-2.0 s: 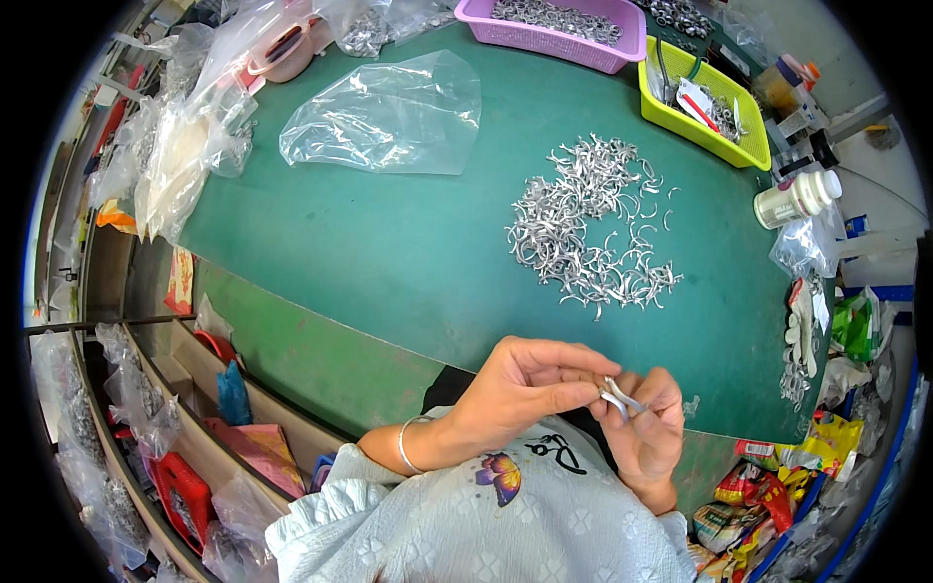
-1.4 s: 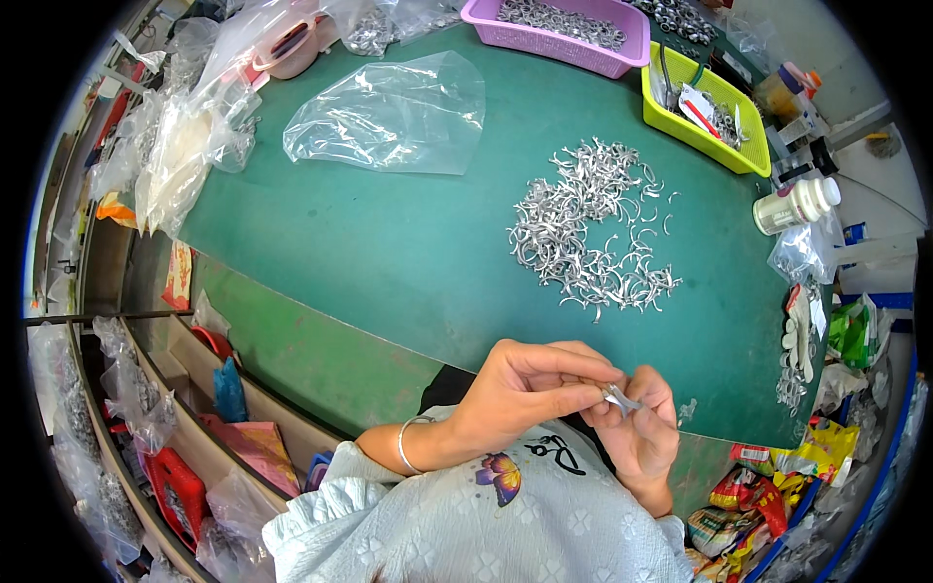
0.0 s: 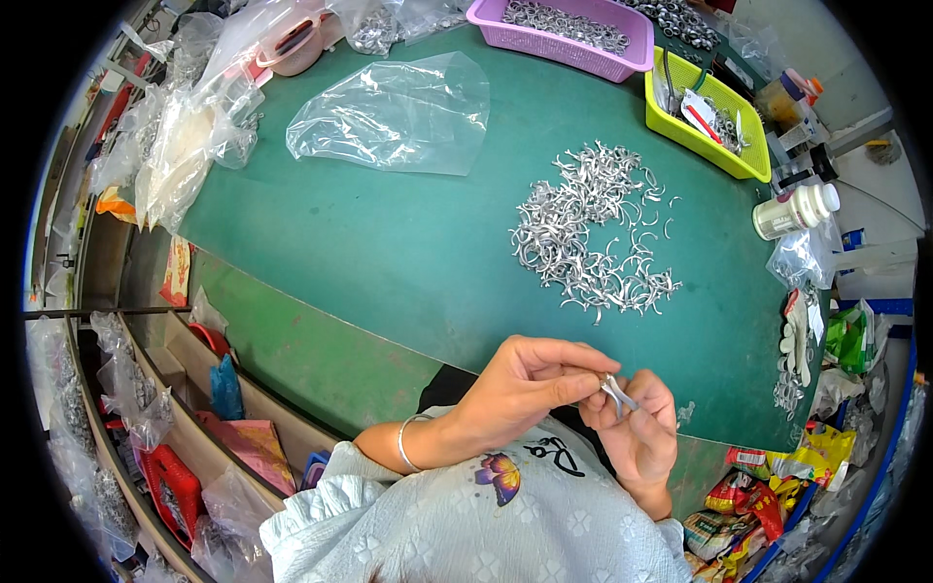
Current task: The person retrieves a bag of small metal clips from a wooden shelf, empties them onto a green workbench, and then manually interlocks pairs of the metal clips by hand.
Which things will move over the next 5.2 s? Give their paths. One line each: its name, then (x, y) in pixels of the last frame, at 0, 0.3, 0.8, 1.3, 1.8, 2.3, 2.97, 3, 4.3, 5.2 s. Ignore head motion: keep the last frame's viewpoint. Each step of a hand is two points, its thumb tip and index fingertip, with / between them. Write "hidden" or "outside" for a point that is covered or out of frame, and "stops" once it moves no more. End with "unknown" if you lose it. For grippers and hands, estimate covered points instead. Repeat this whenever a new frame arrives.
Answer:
handful of curved metal clips: (618, 395) (619, 390) (614, 382) (558, 345) (562, 344) (565, 343) (562, 347) (562, 347) (562, 360) (544, 356)
curved metal clip: hidden hidden hidden hidden (631, 299) (624, 345) (616, 362) (615, 362) (621, 374) (618, 378)
left hand: (589, 381)/(615, 366) (591, 382)/(613, 367) (587, 378)/(608, 357) (553, 314)/(584, 315) (565, 314)/(565, 344) (603, 365)/(607, 342) (592, 351)/(606, 359) (591, 352)/(605, 360) (596, 369)/(591, 385) (588, 374)/(591, 374)
right hand: (636, 412)/(628, 411) (659, 392)/(624, 393) (637, 386)/(622, 383) (596, 344)/(600, 333) (635, 295)/(637, 290) (614, 337)/(614, 323) (612, 364)/(618, 351) (613, 364)/(619, 353) (619, 370)/(627, 365) (617, 381)/(621, 371)

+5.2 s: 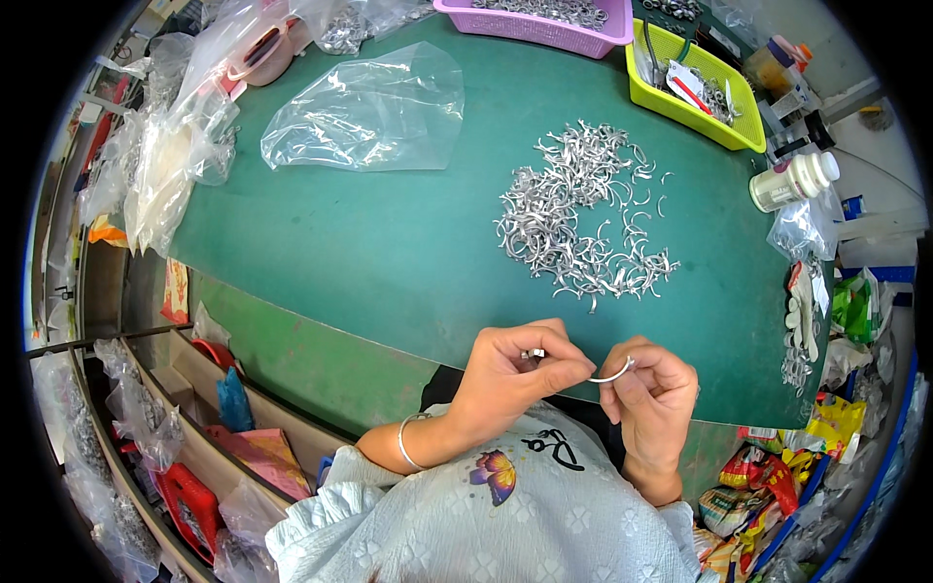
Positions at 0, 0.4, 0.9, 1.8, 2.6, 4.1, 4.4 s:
handful of curved metal clips: (534, 354) (535, 355) (538, 361) (536, 371) (544, 338) (552, 346) (553, 347)
curved metal clip: hidden hidden hidden hidden (647, 270) (617, 365) (619, 370)
left hand: (581, 370)/(584, 370) (582, 374)/(591, 365) (586, 387)/(598, 370) (587, 398)/(597, 377) (564, 323)/(580, 321) (591, 353)/(604, 348) (593, 355)/(607, 353)
right hand: (613, 375)/(616, 365) (619, 374)/(619, 364) (608, 389)/(617, 376) (608, 387)/(618, 376) (648, 275)/(654, 258) (617, 371)/(627, 355) (617, 371)/(628, 357)

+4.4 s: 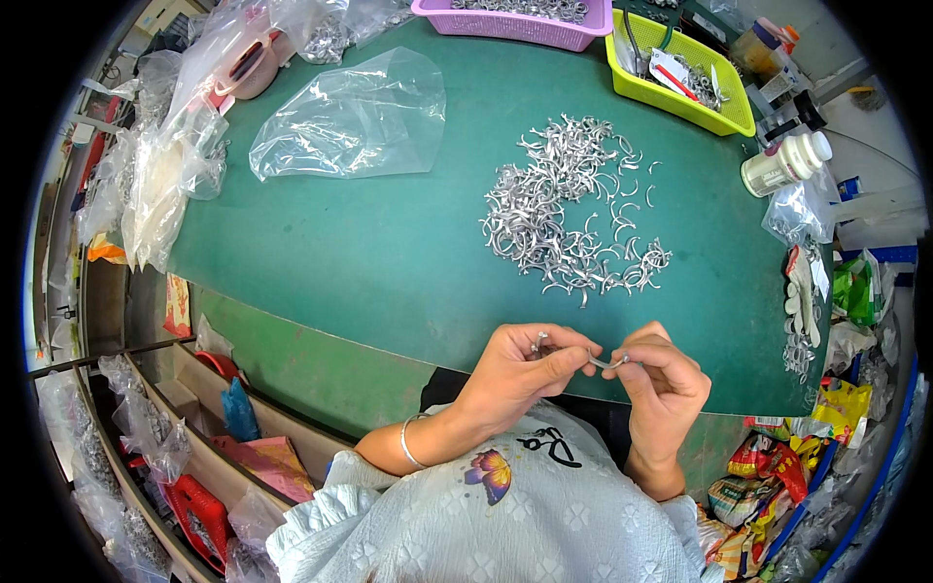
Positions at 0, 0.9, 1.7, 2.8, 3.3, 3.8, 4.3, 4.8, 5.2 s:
handful of curved metal clips: (539, 344) (517, 373) (523, 366) (538, 371) (519, 368) (519, 371) (519, 367) (531, 370) (535, 373)
curved metal clip: (608, 364) (606, 369) (605, 375) (640, 372) (604, 372) (606, 368) (594, 372) (601, 380) (604, 381)
left hand: (580, 351)/(596, 348) (576, 382)/(580, 364) (577, 375)/(584, 357) (545, 325)/(610, 315) (572, 374)/(582, 356) (573, 375)/(581, 360) (573, 375)/(582, 360) (569, 381)/(587, 372) (571, 381)/(590, 378)
right hand: (607, 366)/(617, 351) (606, 371)/(612, 356) (606, 387)/(617, 368) (641, 376)/(651, 368) (605, 379)/(615, 363) (609, 378)/(615, 362) (613, 373)/(599, 368) (597, 388)/(603, 377) (602, 385)/(605, 376)

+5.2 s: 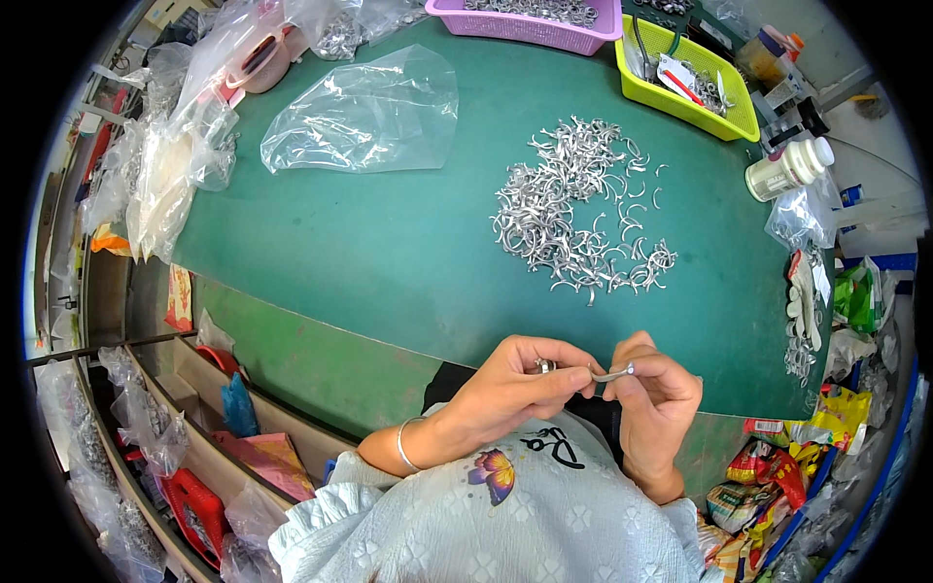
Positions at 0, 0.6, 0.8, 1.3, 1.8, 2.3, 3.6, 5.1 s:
handful of curved metal clips: (545, 366) (547, 350) (531, 343) (543, 345) (556, 329) (551, 343) (549, 354) (551, 360)
curved metal clip: hidden hidden hidden (635, 281) (619, 333) (609, 344) (617, 368) (607, 376)
left hand: (581, 373)/(598, 372) (576, 356)/(588, 355) (556, 320)/(567, 317) (550, 306)/(580, 326) (585, 334)/(596, 316) (589, 347)/(599, 330) (585, 363)/(600, 348) (587, 373)/(599, 355)
right hand: (611, 379)/(614, 369) (602, 375)/(606, 362) (612, 348)/(612, 335) (643, 287)/(643, 280) (641, 338)/(629, 330) (635, 340)/(613, 342) (623, 375)/(628, 355) (606, 397)/(618, 377)

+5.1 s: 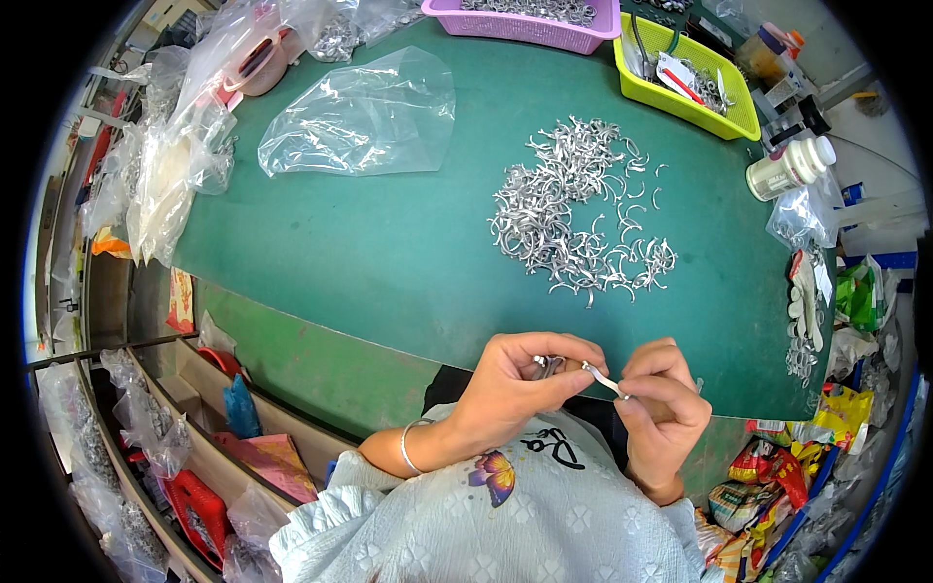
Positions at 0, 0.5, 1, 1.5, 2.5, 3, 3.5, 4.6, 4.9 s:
handful of curved metal clips: (548, 364) (559, 366) (552, 364) (566, 373) (566, 389) (556, 395) (553, 366) (635, 336) (632, 355)
curved metal clip: (605, 380) (612, 387) (685, 324) (725, 302) (726, 305) (726, 305) (726, 305) (687, 362) (678, 379)
curved metal clip: hidden hidden hidden hidden (628, 391) (616, 387) (581, 356) hidden hidden
left hand: (584, 378)/(597, 359) (590, 375)/(611, 367) (554, 315)/(610, 313) (588, 364)/(618, 323) (576, 332)/(641, 344) (566, 339)/(634, 343) (559, 319)/(598, 323) (667, 349)/(674, 337) (654, 360)/(667, 359)
right hand: (604, 402)/(616, 382) (604, 408)/(622, 385) (691, 350)/(695, 349) (721, 326)/(727, 316) (638, 376)/(655, 377) (612, 402)/(636, 403) (604, 381)/(617, 367) (687, 354)/(684, 358) (661, 393)/(684, 377)

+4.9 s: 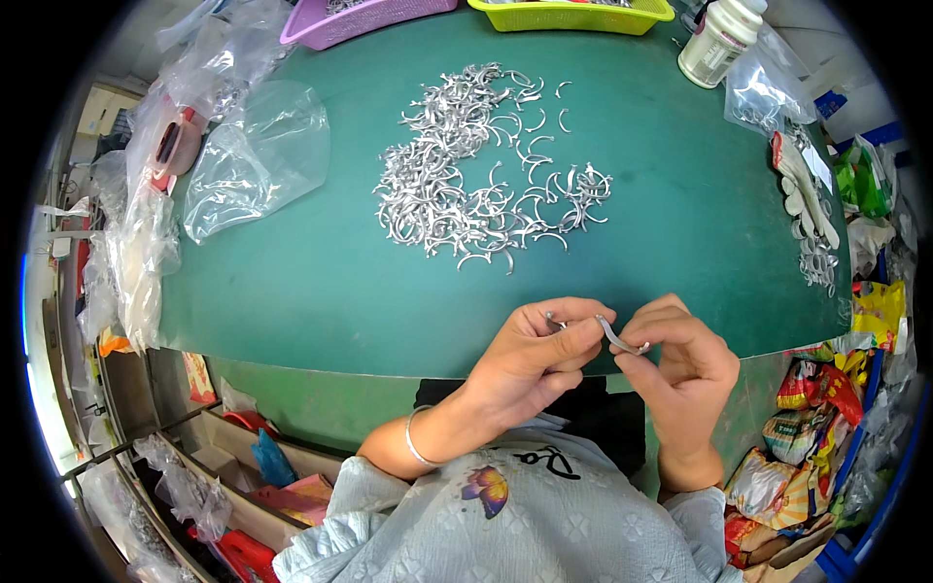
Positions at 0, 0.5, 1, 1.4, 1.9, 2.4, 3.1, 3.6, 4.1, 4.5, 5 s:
handful of curved metal clips: (555, 321) (530, 310) (495, 331) (494, 338) (489, 321) (473, 347) (494, 332) (473, 323) (470, 318) (478, 320) (479, 315)
curved metal clip: (620, 340) (660, 281) (687, 219) (714, 227) stops
curved metal clip: hidden hidden hidden (580, 208) (524, 316) (521, 353) (542, 336) (701, 215) (693, 208) stops
curved metal clip: hidden hidden hidden hidden hidden hidden hidden hidden hidden (607, 202) (554, 311)
left hand: (588, 319)/(609, 314) (564, 298)/(592, 296) (505, 297)/(531, 289) (513, 304)/(535, 281) (527, 317)/(542, 292) (523, 345)/(531, 318) (537, 336)/(548, 315) (482, 282)/(504, 265) (480, 276)/(504, 264) (486, 281)/(513, 269) (525, 307)/(537, 287)
right hand: (610, 362)/(633, 334) (671, 298)/(680, 300) (696, 232)/(695, 219) (601, 221)/(604, 211) (568, 352)/(556, 325) (546, 356)/(557, 340) (572, 344)/(577, 337) (706, 235)/(717, 217) (614, 201)/(614, 188) (625, 214)/(623, 202) (566, 323)/(559, 294)

